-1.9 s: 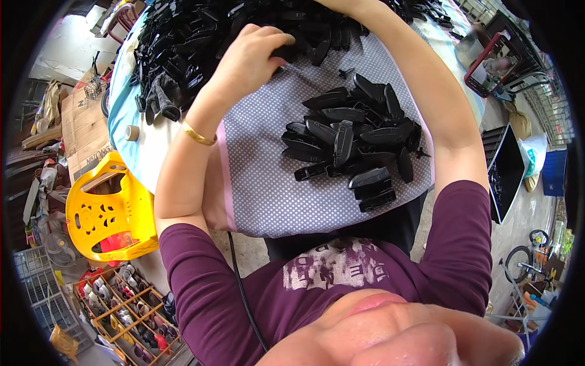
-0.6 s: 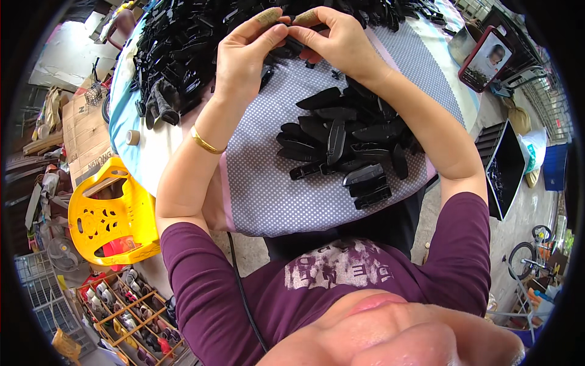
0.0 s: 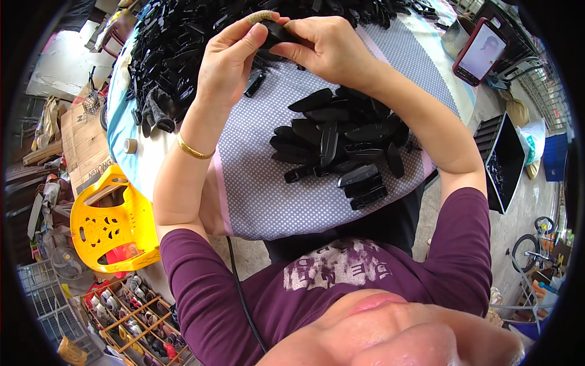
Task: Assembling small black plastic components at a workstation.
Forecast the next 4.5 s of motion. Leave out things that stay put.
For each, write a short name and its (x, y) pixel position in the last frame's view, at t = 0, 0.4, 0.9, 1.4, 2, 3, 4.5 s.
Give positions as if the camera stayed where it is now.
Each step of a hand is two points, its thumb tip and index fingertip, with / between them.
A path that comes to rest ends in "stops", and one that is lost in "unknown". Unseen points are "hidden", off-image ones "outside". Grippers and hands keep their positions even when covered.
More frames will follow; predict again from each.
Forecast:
black oval plastic clip: (279, 34) (320, 91) hidden hidden hidden hidden hidden
black oval plastic clip: hidden hidden (305, 53) (286, 25) (282, 25) (336, 117) (336, 117)
left hand: (258, 26)/(274, 15) (337, 100)/(346, 80) (298, 50)/(304, 37) (274, 31)/(282, 16) (279, 29)/(276, 16) (312, 75)/(302, 63) (264, 34)/(263, 15)
right hand: (274, 54)/(279, 36) outside (323, 6)/outside (295, 34)/(279, 18) (293, 34)/(284, 16) (384, 9)/(388, 6) (293, 21)/(278, 19)

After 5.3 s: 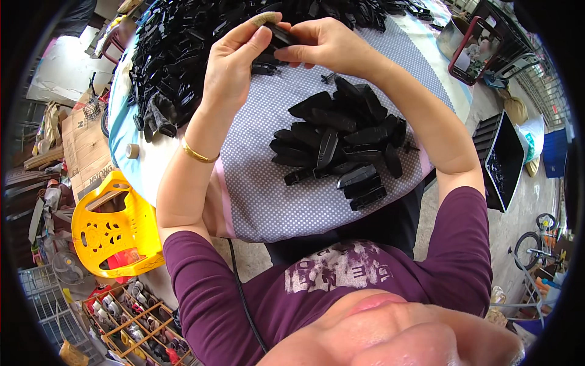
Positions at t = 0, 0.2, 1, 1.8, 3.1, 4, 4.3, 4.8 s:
black oval plastic clip: (281, 37) (277, 39) (291, 81) stops
black oval plastic clip: hidden hidden hidden (273, 38) (283, 40) (308, 87) stops
black oval plastic clip: hidden hidden hidden hidden hidden hidden (283, 51) (276, 26)
left hand: (262, 27)/(271, 14) (257, 30)/(269, 16) (296, 50)/(298, 40) (261, 30)/(279, 29) (270, 36)/(276, 19) (277, 53)/(284, 42) (279, 63)/(286, 51) (282, 36)/(279, 19)
right hand: (274, 54)/(278, 44) (271, 63)/(273, 45) (353, 6)/(361, 2) (297, 16)/(296, 14) (274, 59)/(279, 43) (377, 7)/(376, 5) outside (295, 21)/(286, 10)

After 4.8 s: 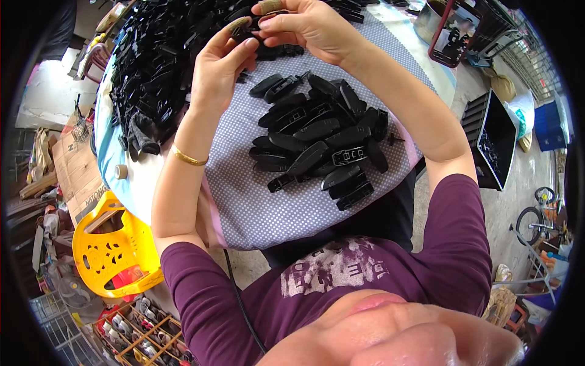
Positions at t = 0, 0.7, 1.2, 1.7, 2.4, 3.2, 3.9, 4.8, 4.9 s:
black oval plastic clip: (245, 32) (256, 40) (249, 37) (292, 96) hidden hidden hidden hidden hidden
black oval plastic clip: hidden hidden hidden hidden (241, 68) (252, 41) (249, 38) (302, 90) hidden
left hand: (252, 41)/(247, 24) (249, 38)/(246, 23) (222, 34)/(237, 21) (307, 109)/(315, 73) (236, 77)/(235, 65) (248, 48)/(247, 20) (232, 39)/(233, 21) (301, 104)/(311, 73) (269, 77)/(270, 58)
right hand: (262, 25)/(253, 14) (252, 34)/(251, 37) (249, 57)/(255, 52) outside outside (254, 19)/(249, 16) (251, 34)/(254, 30) (354, 5)/(358, 2) (356, 7)/(359, 4)

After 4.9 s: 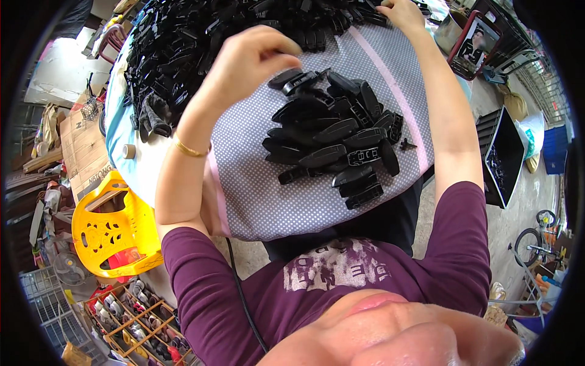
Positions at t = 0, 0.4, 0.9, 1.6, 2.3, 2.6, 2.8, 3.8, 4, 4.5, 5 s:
black oval plastic clip: hidden (261, 56) (275, 21) (273, 25) (313, 90) (305, 100) (305, 100) hidden hidden hidden hidden
black oval plastic clip: hidden hidden hidden hidden hidden hidden (284, 42) (278, 20) (277, 19) (286, 22) (277, 33)
left hand: (290, 70)/(292, 51) (258, 59)/(254, 52) (262, 27)/(275, 12) (252, 21)/(263, 9) (314, 107)/(327, 79) (280, 47)/(280, 29) (282, 48)/(285, 30) (262, 29)/(265, 17) (262, 25)/(264, 8) (269, 26)/(270, 5) (264, 27)/(269, 6)
right hand: (380, 11)/(383, 8) outside (285, 19)/(270, 16) (272, 43)/(273, 33) outside (385, 9)/(383, 7) outside (292, 29)/(278, 11) (291, 29)/(279, 10) (286, 32)/(278, 11) (273, 53)/(273, 42)

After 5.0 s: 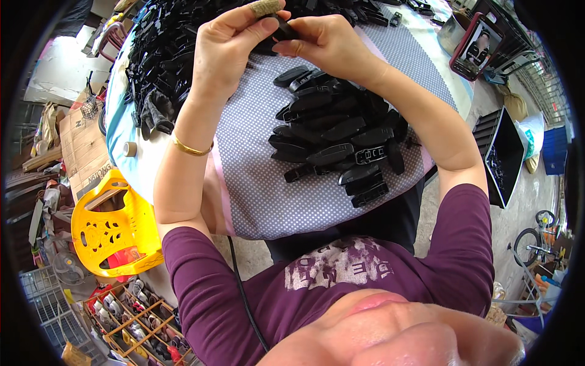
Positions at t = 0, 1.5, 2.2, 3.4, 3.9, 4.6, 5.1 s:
black oval plastic clip: hidden (297, 25) (287, 22) (287, 39) (316, 74) hidden hidden
left hand: (271, 24)/(277, 4) (280, 34)/(267, 3) (273, 28)/outside (308, 40)/outside (331, 85)/(339, 46) (301, 49)/(297, 38) (284, 28)/(280, 8)
right hand: (279, 51)/(279, 39) (310, 28)/(293, 19) (301, 19)/(294, 13) (366, 7)/outside (371, 13)/(376, 8) (321, 12)/(318, 6) (310, 13)/outside

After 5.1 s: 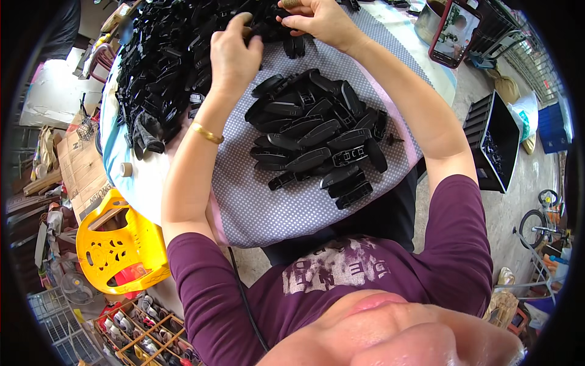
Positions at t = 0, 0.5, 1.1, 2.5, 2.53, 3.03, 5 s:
black oval plastic clip: (250, 34) (263, 22) (266, 31) hidden hidden hidden hidden
black oval plastic clip: hidden hidden hidden (252, 42) (251, 41) (264, 25) hidden
left hand: (257, 40)/(250, 20) (252, 31)/(251, 18) (247, 28)/(251, 18) (262, 49)/(255, 35) (262, 46)/(254, 32) (247, 29)/(244, 11) (278, 39)/(269, 26)
right hand: (280, 21)/(275, 9) (274, 27)/(265, 15) (272, 40)/(264, 20) (272, 6)/(265, 4) (270, 10)/(263, 7) (265, 12)/(261, 19) (292, 15)/(287, 15)

